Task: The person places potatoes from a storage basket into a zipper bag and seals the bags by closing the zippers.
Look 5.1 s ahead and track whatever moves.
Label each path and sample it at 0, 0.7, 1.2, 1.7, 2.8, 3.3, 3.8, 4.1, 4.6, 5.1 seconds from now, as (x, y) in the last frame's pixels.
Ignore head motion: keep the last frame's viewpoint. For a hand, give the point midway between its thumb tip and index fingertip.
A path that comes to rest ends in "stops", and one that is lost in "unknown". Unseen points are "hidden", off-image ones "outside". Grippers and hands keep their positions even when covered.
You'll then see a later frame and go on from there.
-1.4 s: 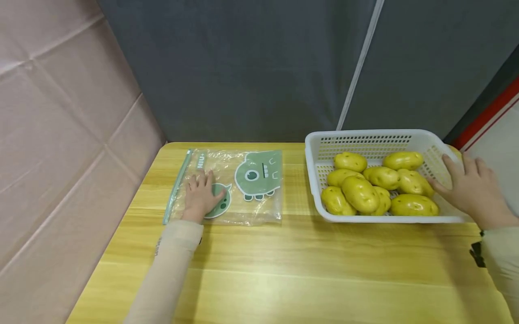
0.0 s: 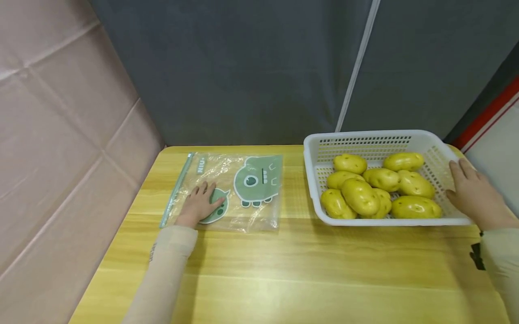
clear zipper bag with green monster print: (225, 191) (226, 192) (225, 197) (224, 197) (224, 199) (224, 202) (224, 204) stops

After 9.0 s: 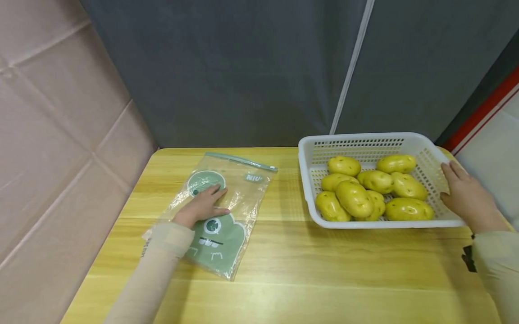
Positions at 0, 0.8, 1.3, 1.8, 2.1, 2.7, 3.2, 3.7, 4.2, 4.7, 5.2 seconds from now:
clear zipper bag with green monster print: (215, 210) (215, 209) (215, 208) (212, 208) (212, 207) (212, 207) (212, 203) (212, 200) (213, 199) stops
left hand: (226, 200) (225, 195) (225, 196) (224, 198) (225, 196) (230, 195) (229, 195) (231, 195) (233, 197) stops

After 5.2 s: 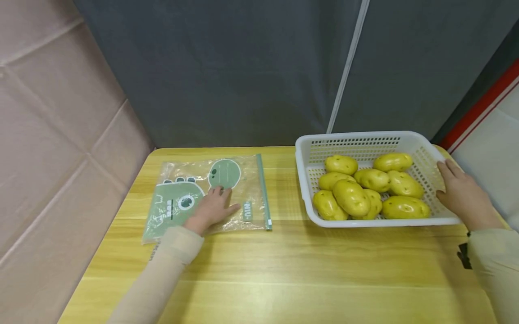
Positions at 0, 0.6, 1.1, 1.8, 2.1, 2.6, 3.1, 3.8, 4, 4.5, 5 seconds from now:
clear zipper bag with green monster print: (210, 195) (210, 193) (211, 193) (210, 194) (210, 193) (208, 189) (209, 176) (215, 168) stops
left hand: (234, 197) (235, 197) (262, 192) (273, 202) (268, 200) (257, 193) (241, 179) (236, 162) (234, 162) stops

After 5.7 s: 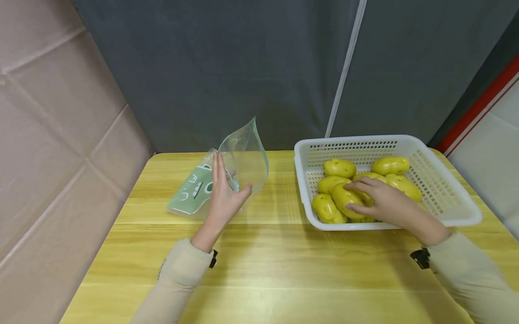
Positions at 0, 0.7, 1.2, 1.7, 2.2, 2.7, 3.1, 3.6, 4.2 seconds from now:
clear zipper bag with green monster print: (221, 175) (224, 175) (225, 176) (227, 176) (230, 177) (234, 180) (235, 180) (237, 181) (245, 180)
yellow potato: (349, 201) (349, 199) (347, 196) (338, 178) (321, 170) (301, 167) (289, 170) (282, 174) (283, 176)
left hand: (234, 168) (238, 169) (239, 170) (241, 170) (245, 171) (249, 175) (251, 176) (252, 176) (255, 174)
right hand: (347, 199) (345, 200) (344, 197) (336, 181) (320, 175) (299, 174) (286, 178) (279, 181) (279, 182)

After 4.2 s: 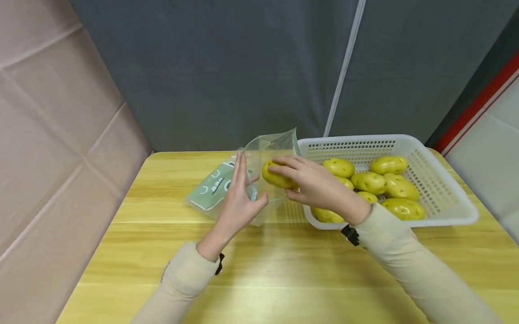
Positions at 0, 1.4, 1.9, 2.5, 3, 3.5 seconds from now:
clear zipper bag with green monster print: (244, 179) (241, 177) (245, 176) (255, 171) stops
left hand: (254, 173) (230, 158) (234, 157) (244, 161) stops
right hand: (278, 181) (283, 188) (291, 180) (301, 168) (298, 171) (319, 168)

